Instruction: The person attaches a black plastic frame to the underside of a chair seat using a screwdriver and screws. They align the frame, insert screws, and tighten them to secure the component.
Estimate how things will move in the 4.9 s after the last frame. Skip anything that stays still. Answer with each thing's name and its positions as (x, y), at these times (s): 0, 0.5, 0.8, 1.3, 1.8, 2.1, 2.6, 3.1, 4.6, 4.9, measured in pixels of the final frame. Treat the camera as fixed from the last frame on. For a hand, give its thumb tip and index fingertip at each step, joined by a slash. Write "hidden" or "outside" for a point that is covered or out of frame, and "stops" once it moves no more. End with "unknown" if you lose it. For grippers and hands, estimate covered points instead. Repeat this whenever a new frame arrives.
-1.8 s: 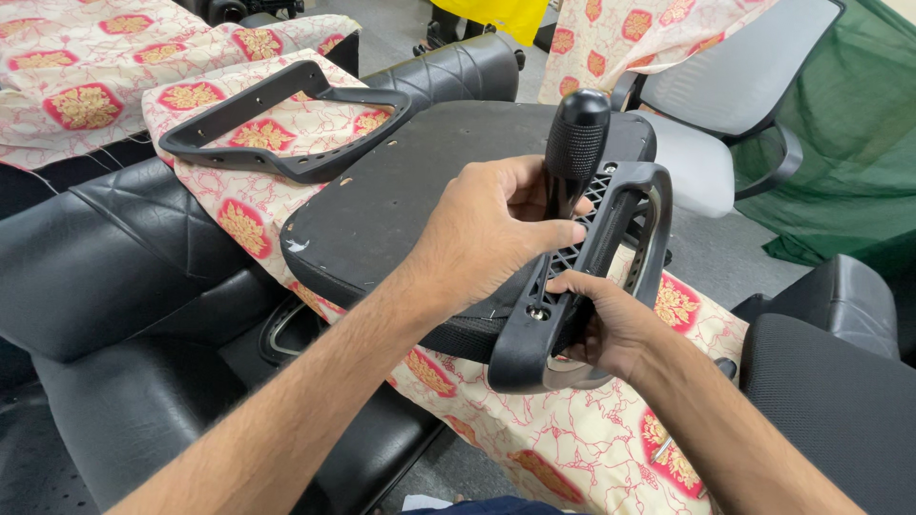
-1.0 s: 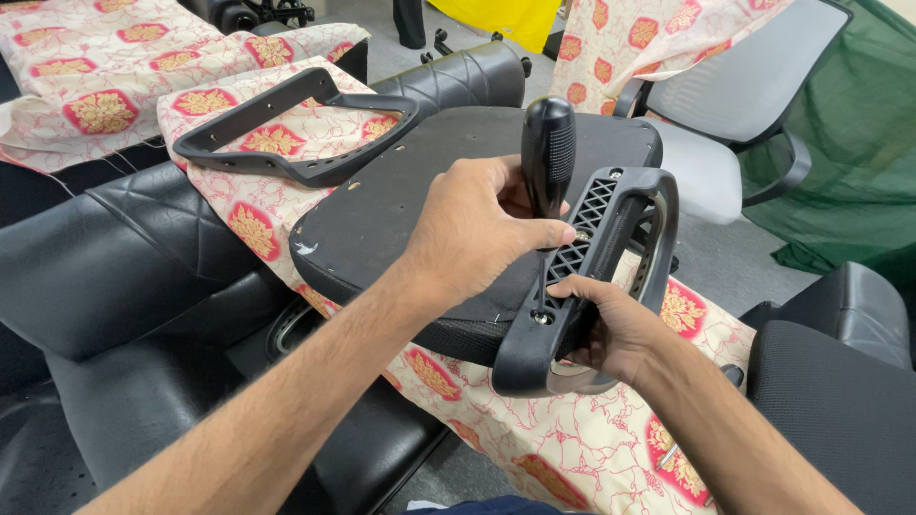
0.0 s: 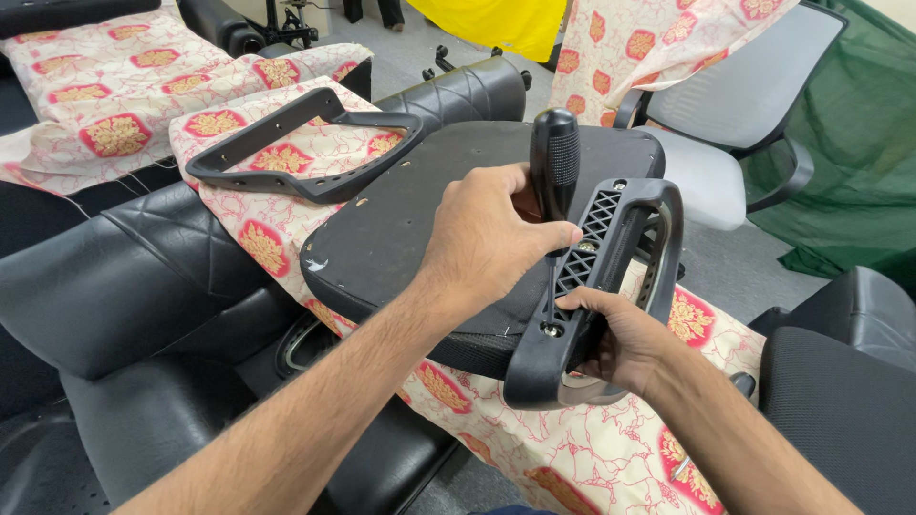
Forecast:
black-handled screwdriver: (554, 183) (566, 182) (574, 185) (558, 185) (565, 183) (505, 185) (430, 144) (557, 51) (641, 71) (637, 69)
left hand: (573, 234)/(558, 209) (578, 238)/(571, 191) (576, 239)/(575, 209) (573, 236)/(560, 212) (568, 235)/(569, 202) (532, 219)/(528, 190) (463, 169)/(453, 144) (582, 74)/(565, 55) (657, 102)/(640, 89) (657, 92)/(638, 77)
right hand: (563, 304)/(565, 311) (561, 304)/(560, 310) (559, 308)/(557, 314) (562, 307)/(562, 316) (567, 307)/(564, 319) (574, 305)/(574, 319) (609, 256)/(601, 282) (611, 207)/(603, 230) stops

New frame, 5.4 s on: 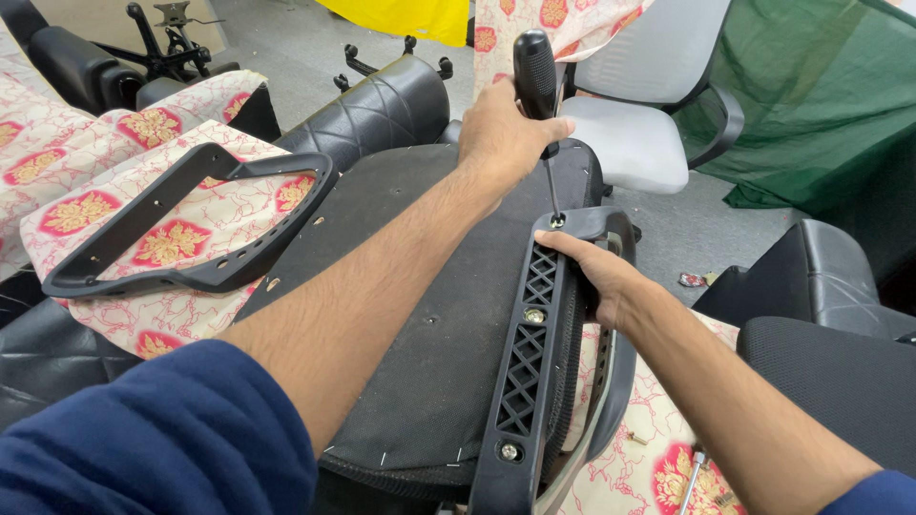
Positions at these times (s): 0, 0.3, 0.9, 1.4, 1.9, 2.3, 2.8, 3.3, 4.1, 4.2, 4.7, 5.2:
left hand: (571, 131)/(543, 109) (564, 109)/(539, 81) (574, 122)/(550, 105) (572, 134)/(549, 125) (576, 119)/(553, 113) (577, 119)/(554, 100) (573, 109)/(547, 88) (576, 114)/(548, 91) (571, 125)/(548, 74) (575, 120)/(549, 91) (571, 123)/(550, 104) (565, 125)/(539, 105)

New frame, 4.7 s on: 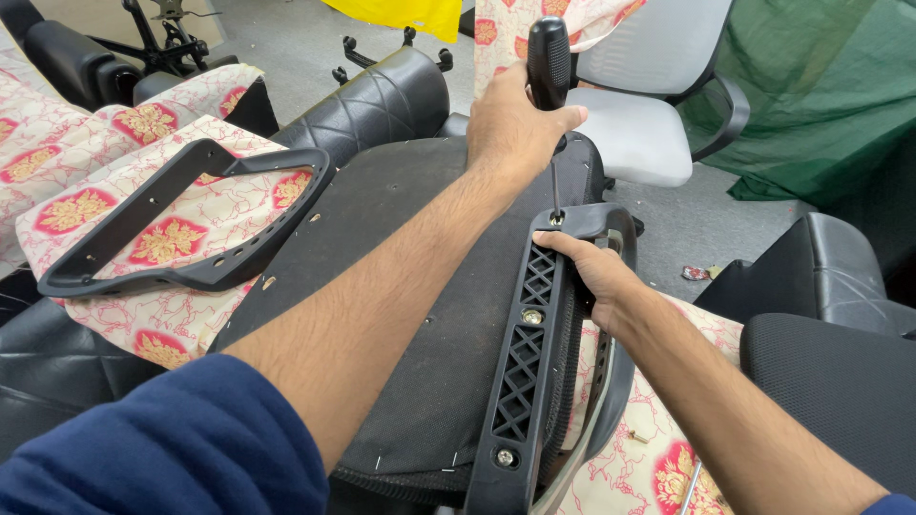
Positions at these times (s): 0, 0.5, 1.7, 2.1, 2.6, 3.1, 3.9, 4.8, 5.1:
right hand: (538, 238)/(537, 257) (539, 238)/(538, 257) (544, 234)/(555, 246) (544, 234)/(543, 247) stops

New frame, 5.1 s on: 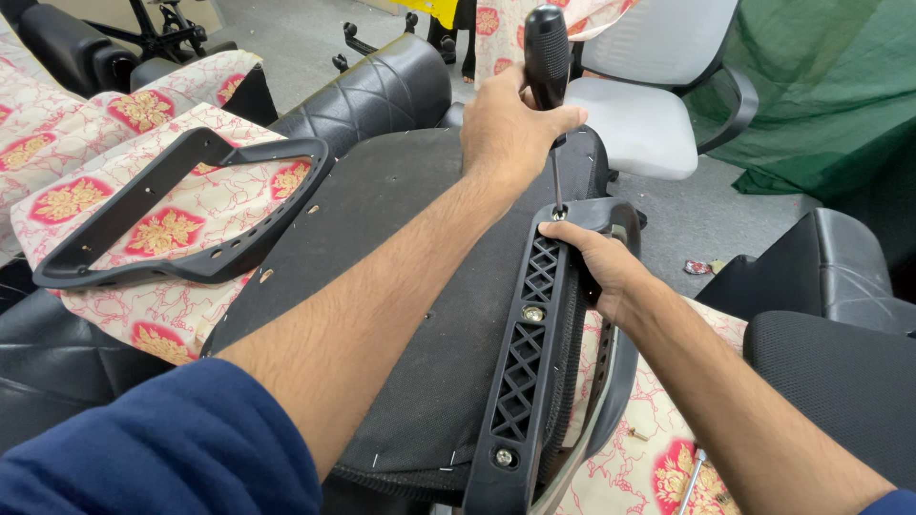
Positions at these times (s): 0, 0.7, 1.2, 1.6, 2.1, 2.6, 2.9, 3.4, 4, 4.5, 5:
black-handled screwdriver: (548, 83) (563, 83) (548, 85) (553, 88) (545, 89) (371, 223) (263, 324) (247, 321) (253, 431) (289, 411) (268, 418)
left hand: (579, 120)/(554, 104) (588, 114)/(567, 95) (577, 112)/(544, 96) (571, 115)/(553, 77) (562, 123)/(552, 88) (345, 161)/(364, 188) (259, 291)/(269, 305) (198, 289)/(236, 298) (241, 401)/(251, 408) (275, 390)/(294, 393) (254, 397)/(270, 406)
right hand: (544, 230)/(541, 245) (544, 232)/(542, 248) (545, 232)/(541, 248) (546, 232)/(541, 249) (545, 232)/(541, 249) (556, 231)/(555, 259) (607, 263)/(610, 261) (536, 189)/(464, 224) (357, 409)/(363, 388) (373, 391)/(379, 382) (399, 355)/(386, 357)

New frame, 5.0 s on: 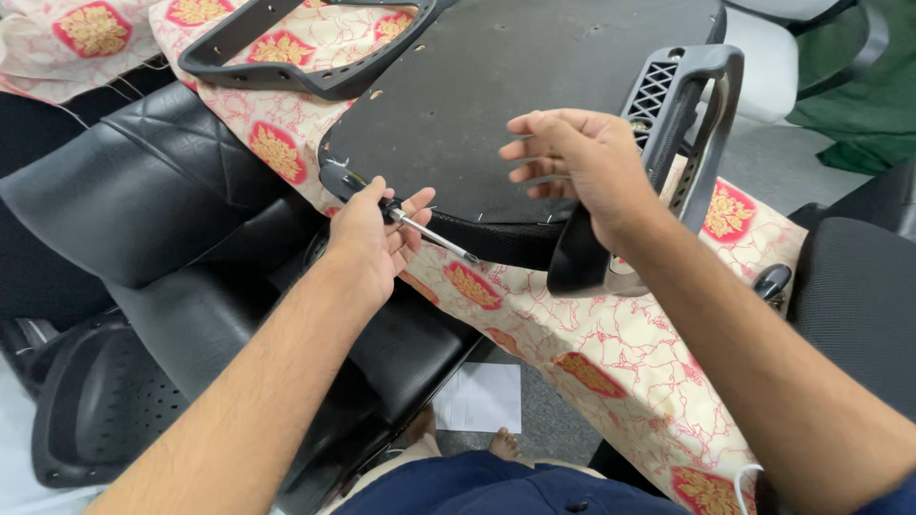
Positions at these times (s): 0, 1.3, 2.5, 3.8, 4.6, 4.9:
black-handled screwdriver: (384, 206) (443, 192) (731, 304) (724, 269) stops
left hand: (377, 182)/(387, 196) (434, 164)/(438, 172) (435, 227)/(449, 223) (471, 292)/(478, 290) (717, 368)/(713, 361) (768, 387)/(779, 301)
right hand: (540, 122)/(518, 136) (549, 156)/(525, 153) (694, 295)/(699, 307) (717, 306)/(728, 296) (768, 355)/(855, 294) (783, 341)/(847, 279)

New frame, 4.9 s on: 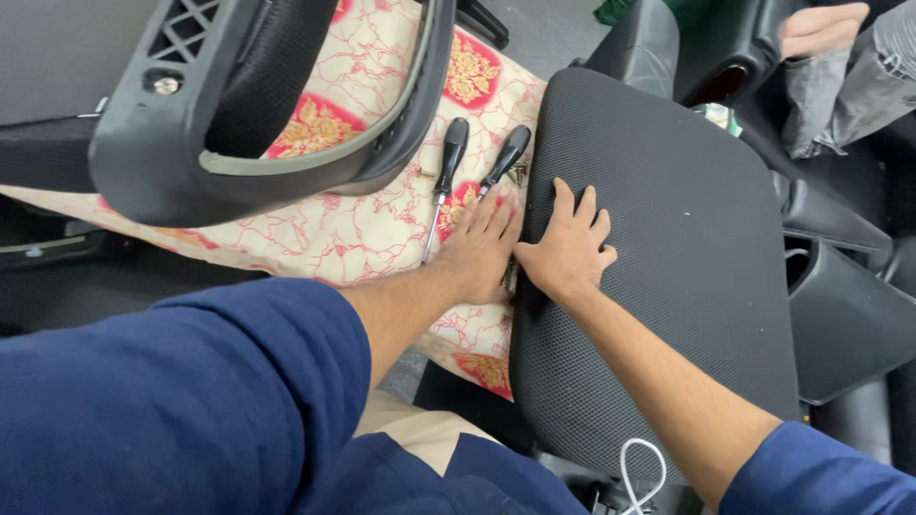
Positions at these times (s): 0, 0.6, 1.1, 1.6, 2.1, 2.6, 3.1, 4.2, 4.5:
brass-coloured screw: hidden hidden hidden hidden (387, 241) (386, 241) (398, 240) outside outside
left hand: (507, 293)/(515, 208) (509, 263)/(506, 236) (466, 289)/(463, 267) (407, 238)/(411, 224) (377, 243)/(382, 221) (375, 243)/(381, 223) (382, 246)/(384, 237) outside outside
right hand: (517, 248)/(564, 181) (607, 242)/(623, 188) (477, 261)/(489, 240) (465, 235)/(485, 207) (460, 222)/(469, 198) (424, 242)/(423, 229) (419, 252)/(421, 231) outside outside

